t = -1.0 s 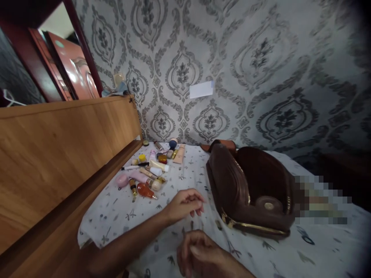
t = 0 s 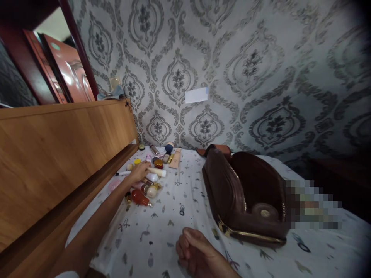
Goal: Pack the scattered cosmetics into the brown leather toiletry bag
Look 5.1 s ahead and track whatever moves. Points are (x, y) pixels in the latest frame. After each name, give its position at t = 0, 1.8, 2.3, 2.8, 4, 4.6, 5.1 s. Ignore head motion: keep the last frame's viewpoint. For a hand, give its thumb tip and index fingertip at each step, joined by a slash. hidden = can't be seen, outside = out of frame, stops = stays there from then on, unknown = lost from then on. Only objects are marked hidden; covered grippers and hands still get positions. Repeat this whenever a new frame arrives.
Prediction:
glass foundation bottle: (166, 158) hidden hidden (173, 179) (176, 210) stops
black square bottle cap: hidden hidden hidden (181, 171) (158, 179) (163, 184) (167, 188)
cream tube with gold cap: (156, 171) (163, 176) stops
left hand: (148, 171)/(151, 170) (167, 159)/(165, 157) unknown
right hand: (186, 230)/(189, 249) (191, 225)/(191, 244) (192, 229)/(189, 240) (196, 220)/(186, 212) (172, 207)/(169, 211) stops

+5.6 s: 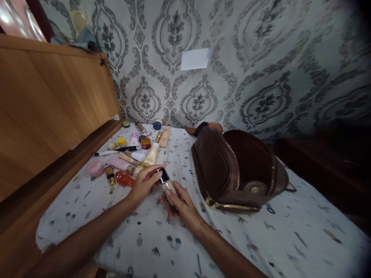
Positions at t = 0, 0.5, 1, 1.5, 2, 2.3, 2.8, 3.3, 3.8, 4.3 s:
glass foundation bottle: (169, 191) (170, 191) (170, 192) (170, 191) (175, 190) (177, 174) (171, 183) stops
black square bottle cap: (163, 175) (165, 177) (165, 175) (165, 175) (171, 175) (175, 162) (162, 173) stops
left hand: (163, 172)/(165, 167) (165, 174)/(167, 168) (165, 175)/(167, 168) (165, 175)/(168, 168) (164, 178)/(166, 174) (169, 192)/(171, 195) (169, 195)/(164, 192) (146, 172)/(142, 165) (142, 174)/(147, 167) (151, 177)/(155, 170)
right hand: (165, 188)/(162, 189) (164, 188)/(164, 191) (172, 182)/(165, 191) (172, 184)/(164, 188) (174, 185)/(169, 186) (175, 177)/(176, 168) (170, 183)/(171, 177) (170, 187)/(171, 176) stops

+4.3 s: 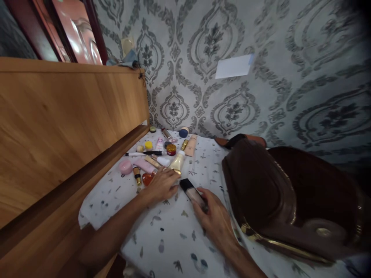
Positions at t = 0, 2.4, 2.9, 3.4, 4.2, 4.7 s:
powder jar with navy lid: (184, 133) (187, 131) (195, 132) (193, 158) (196, 168) (196, 168)
left hand: (176, 185)/(180, 179) (191, 133)/(184, 128) (195, 128)/(194, 128) (199, 161)/(197, 154) (137, 164)/(131, 158) (129, 155)/(132, 155)

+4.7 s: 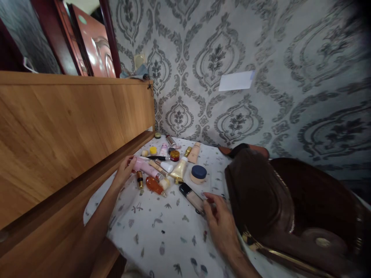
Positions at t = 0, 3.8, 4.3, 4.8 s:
right hand: (205, 201)/(202, 196) (297, 236)/(287, 226) (296, 237)/(285, 225) (291, 204)/(290, 208)

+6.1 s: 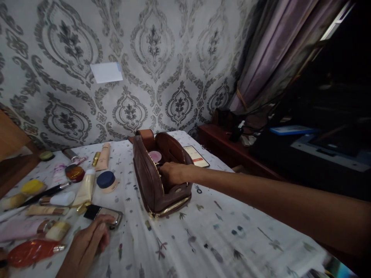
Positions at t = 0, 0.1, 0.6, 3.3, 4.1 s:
left hand: (105, 224)/(112, 222) (105, 223)/(113, 222) (105, 223)/(113, 224) (109, 231)/(117, 230) (63, 213)/(70, 205)

